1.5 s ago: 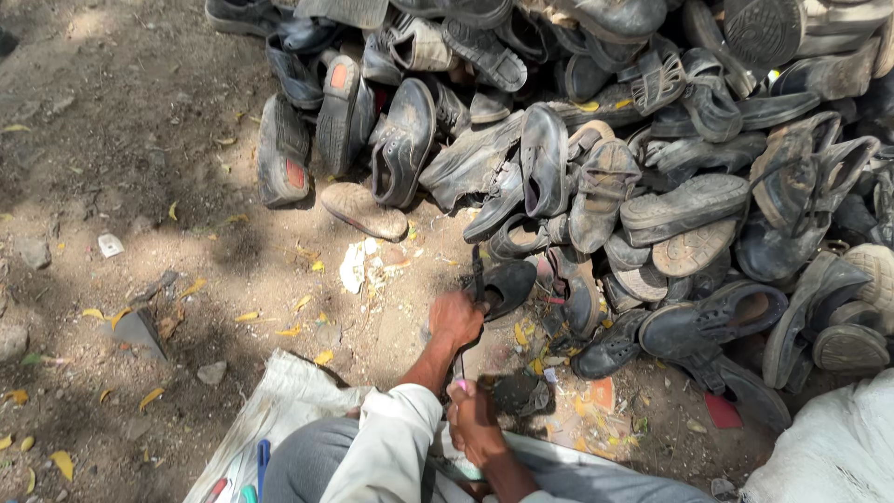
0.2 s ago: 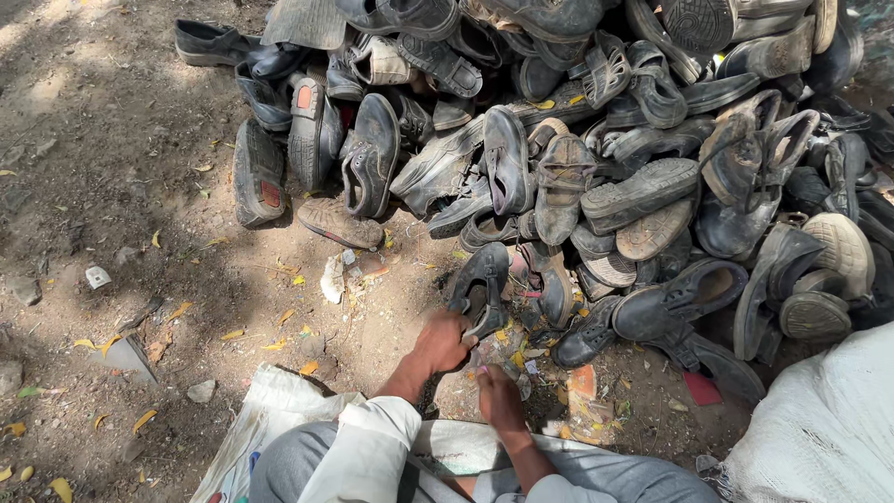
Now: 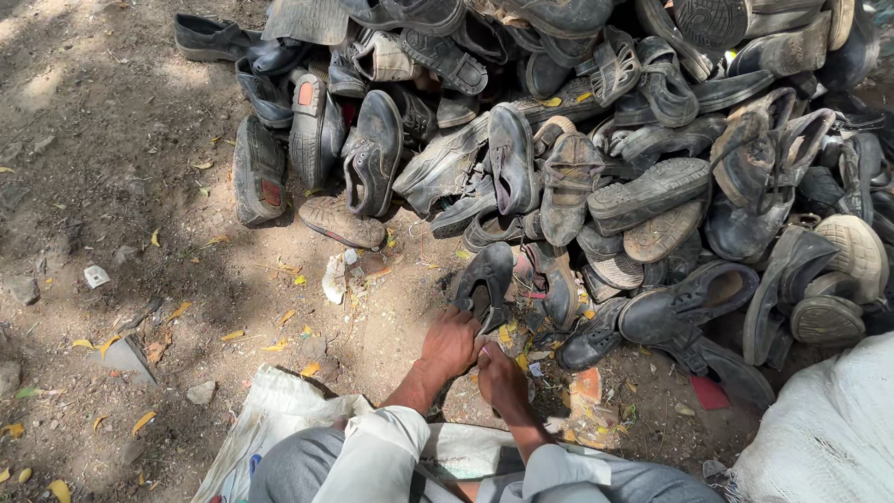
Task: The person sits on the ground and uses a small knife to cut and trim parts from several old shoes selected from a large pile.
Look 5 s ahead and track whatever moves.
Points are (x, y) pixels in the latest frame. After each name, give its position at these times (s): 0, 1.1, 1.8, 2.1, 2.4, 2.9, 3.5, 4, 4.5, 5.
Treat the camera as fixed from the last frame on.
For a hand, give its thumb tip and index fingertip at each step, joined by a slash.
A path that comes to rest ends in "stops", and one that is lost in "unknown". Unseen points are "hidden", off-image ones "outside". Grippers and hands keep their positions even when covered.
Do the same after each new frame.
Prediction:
small knife with pink handle: (483, 361) (485, 359) (477, 378) (474, 384) (474, 368) (460, 373) (467, 375) (492, 364) (495, 370) (477, 368)
black strap shoe: (483, 288) (491, 292) (487, 289) (486, 286) (489, 286) (484, 283) (489, 293) (437, 297) (423, 290) (422, 296)
left hand: (485, 340)/(473, 330) (483, 321)/(473, 324) (483, 322)/(471, 328) (481, 317)/(472, 323) (485, 314)/(472, 323) (479, 307)/(476, 319) (450, 356)/(450, 346) (488, 366)/(477, 353) (495, 326)/(489, 324) (496, 325)/(486, 324)
right hand: (485, 355)/(484, 351) (489, 369)/(492, 378) (479, 389)/(476, 395) (470, 398)/(471, 400) (464, 370)/(468, 373) (456, 379)/(449, 388) (463, 383)/(460, 389) (491, 370)/(484, 374) (498, 381)/(498, 394) (477, 377)/(471, 380)

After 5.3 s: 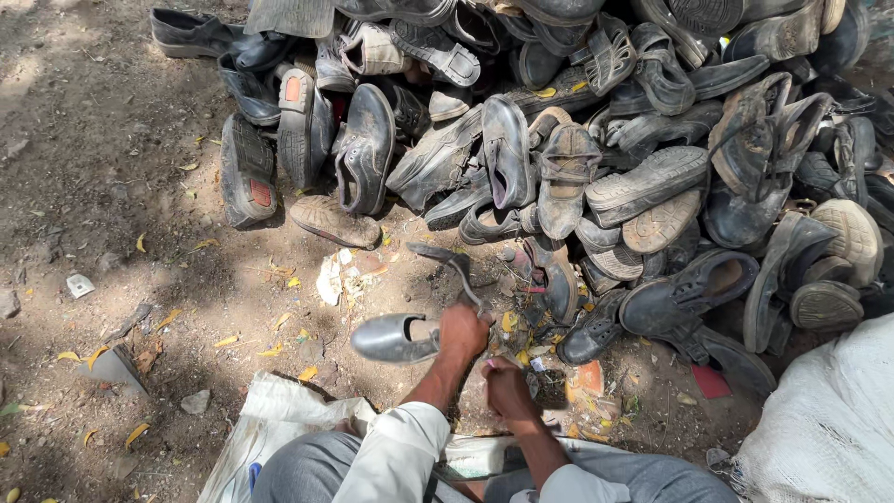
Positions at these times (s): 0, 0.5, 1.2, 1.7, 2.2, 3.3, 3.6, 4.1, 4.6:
small knife with pink handle: (489, 359) (478, 330) (462, 337) (476, 327) (466, 313) (461, 341) (456, 380) (468, 362) (463, 337)
black strap shoe: (412, 333) (398, 330) (403, 326) (407, 327) (404, 325) (405, 322) (410, 314) (412, 309) (424, 290)
left hand: (490, 316)/(473, 305) (461, 321)/(451, 317) (449, 302)/(441, 305) (447, 288)/(436, 301) (451, 291)/(440, 303) (445, 282)/(436, 296) (441, 276)/(435, 291) (454, 330)/(414, 300) (448, 326)/(442, 324)
right hand: (484, 365)/(481, 373) (474, 336)/(476, 343) (461, 350)/(463, 352) (474, 349)/(475, 346) (464, 315)/(467, 309) (457, 348)/(460, 347) (455, 394)/(458, 397) (462, 368)/(466, 364) (464, 339)/(466, 346)

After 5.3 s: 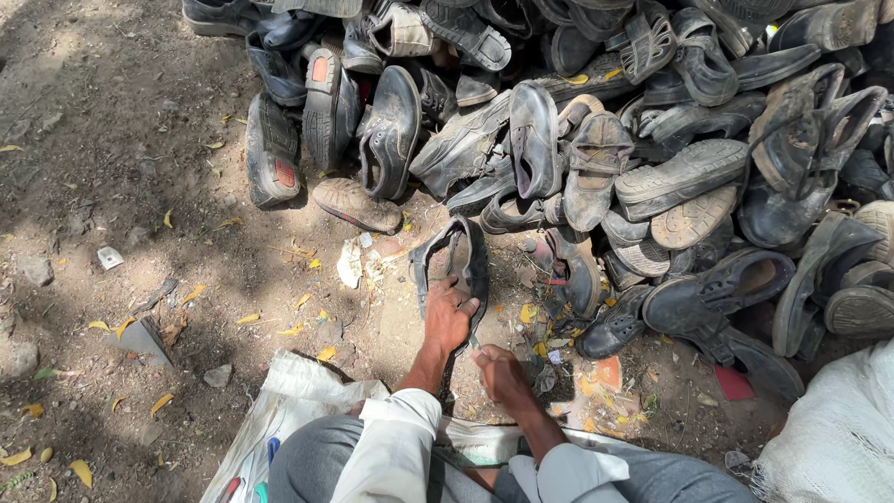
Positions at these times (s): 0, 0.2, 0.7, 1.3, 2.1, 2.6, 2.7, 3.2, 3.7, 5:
small knife with pink handle: (476, 348) (474, 382) (465, 382) (473, 358) (470, 360) (486, 359) (496, 345) (495, 325) (500, 315) (500, 325)
black strap shoe: (453, 274) (451, 274) (448, 268) (445, 263) (435, 267) (445, 262) (432, 268) (442, 333) (451, 321) (455, 321)
left hand: (475, 303)/(469, 299) (473, 301)/(466, 297) (472, 290)/(466, 292) (484, 286)/(464, 291) (456, 301)/(419, 289) (476, 314)/(475, 308) (473, 331)/(460, 305) (477, 322)/(460, 294) (474, 309)/(459, 303) (486, 292)/(477, 287)
right hand: (480, 358)/(479, 373) (471, 380)/(473, 386) (462, 390)/(464, 394) (468, 358)/(471, 355) (467, 363)/(471, 368) (483, 362)/(488, 360) (492, 358)/(496, 354) (499, 335)/(499, 330) (501, 328)/(502, 321) (499, 326)/(501, 330)

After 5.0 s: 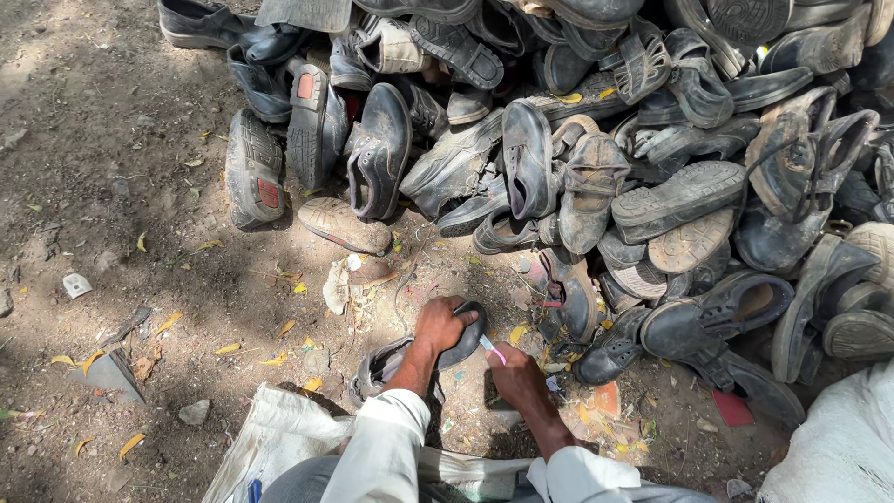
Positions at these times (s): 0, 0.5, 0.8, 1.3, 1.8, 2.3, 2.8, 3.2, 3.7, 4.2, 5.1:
small knife with pink handle: (490, 348) (483, 344) (480, 352) (465, 381) (477, 370) (490, 357) (496, 384) (477, 369) (481, 358) (482, 348) (499, 359)
black strap shoe: (444, 345) (448, 334) (447, 338) (448, 333) (441, 325) (395, 243) (400, 316) (405, 323) (289, 296) hidden hidden
left hand: (476, 314)/(466, 309) (465, 296)/(458, 295) (469, 299)/(459, 300) (459, 290)/(450, 296) (450, 282)/(442, 291) (399, 225)/(392, 219) (451, 368)/(446, 345) (439, 365)/(447, 334) (251, 314)/(251, 287) (3, 470)/outside (173, 190)/(77, 141)
right hand: (490, 350)/(492, 353) (486, 366)/(485, 379) (480, 364)/(483, 373) (462, 387)/(464, 392) (424, 446)/(424, 439) (506, 389)/(506, 372) (508, 400)/(506, 381) (493, 387)/(486, 368) (490, 384)/(489, 358) (494, 374)/(495, 350) (514, 379)/(509, 371)

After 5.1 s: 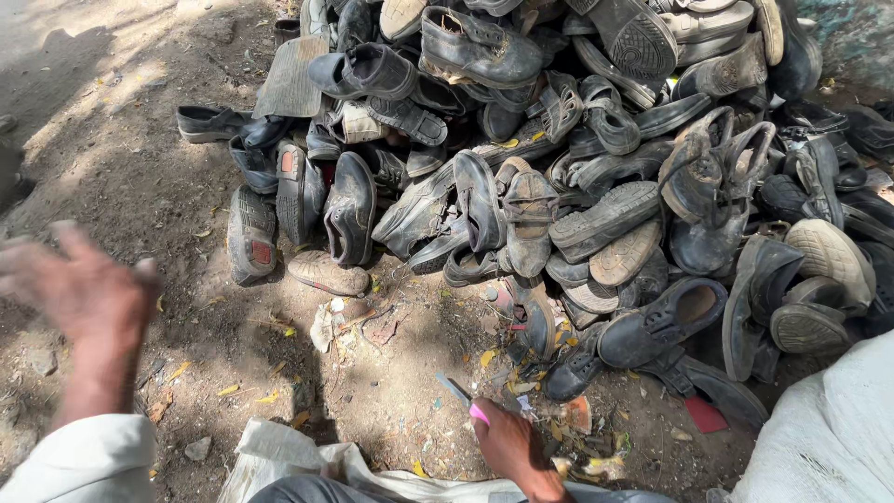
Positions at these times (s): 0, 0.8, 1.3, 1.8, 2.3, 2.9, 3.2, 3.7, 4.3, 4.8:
small knife with pink handle: (464, 398) (454, 417) (467, 406) (456, 403) (434, 391) (439, 399) (445, 416) (437, 404) (428, 431) (431, 441)
small black lace-up shoe: (478, 265) (488, 266) (445, 325) (438, 357) (443, 357) (448, 360) (449, 363) (445, 360) (445, 354) (434, 346)
left hand: (169, 263)/(96, 231) (477, 272)/(471, 257) (419, 364)/(418, 355) (414, 390)/(416, 389) (425, 399)/(426, 392) (429, 402)/(424, 392) (420, 389)/(425, 386) (430, 377)/(426, 377) (436, 373)/(435, 370) (438, 362)/(436, 362)
right hand: (478, 417)/(475, 410) (471, 442)/(472, 416) (482, 427)/(481, 417) (472, 427)/(478, 421) (445, 415)/(455, 407) (443, 423)/(456, 417) (448, 445)/(458, 442) (439, 421)/(435, 432) (421, 438)/(417, 450) (423, 440)/(414, 438)

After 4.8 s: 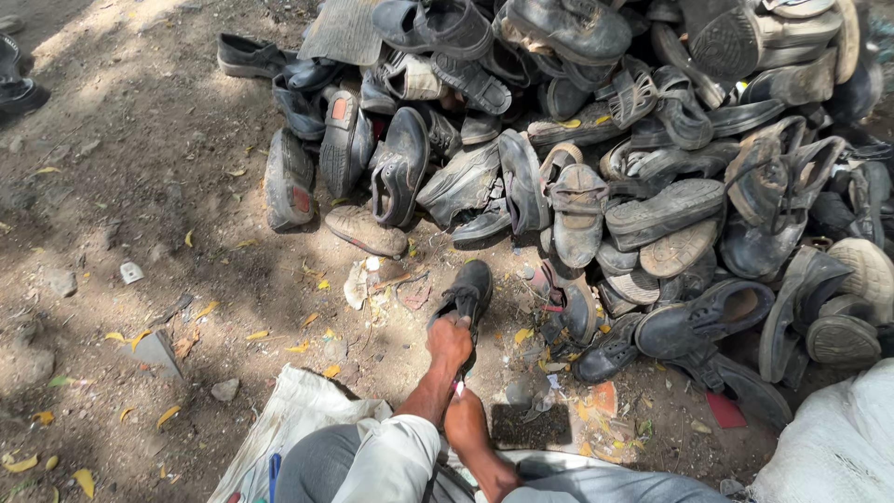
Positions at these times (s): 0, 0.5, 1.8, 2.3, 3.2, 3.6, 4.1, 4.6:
small knife with pink handle: (460, 386) (464, 379) (494, 346) (483, 348) (497, 366) (505, 350) (488, 369) (479, 376)
small black lace-up shoe: (465, 298) (457, 291) (458, 286) (457, 282) (446, 307) (438, 340) stops
left hand: (471, 312)/(467, 313) (462, 307)/(460, 316) (497, 311)/(492, 312) (492, 299)/(487, 308) (475, 340)/(474, 330) (497, 332)/(485, 330) (489, 322)/(484, 320) (481, 309)/(477, 310)
right hand: (452, 384)/(443, 382) (454, 384)/(453, 385) (496, 359)/(491, 369) (478, 351)/(471, 365) (498, 372)/(496, 379) (504, 355)/(502, 361) (488, 373)/(486, 378) (480, 387)/(479, 396)

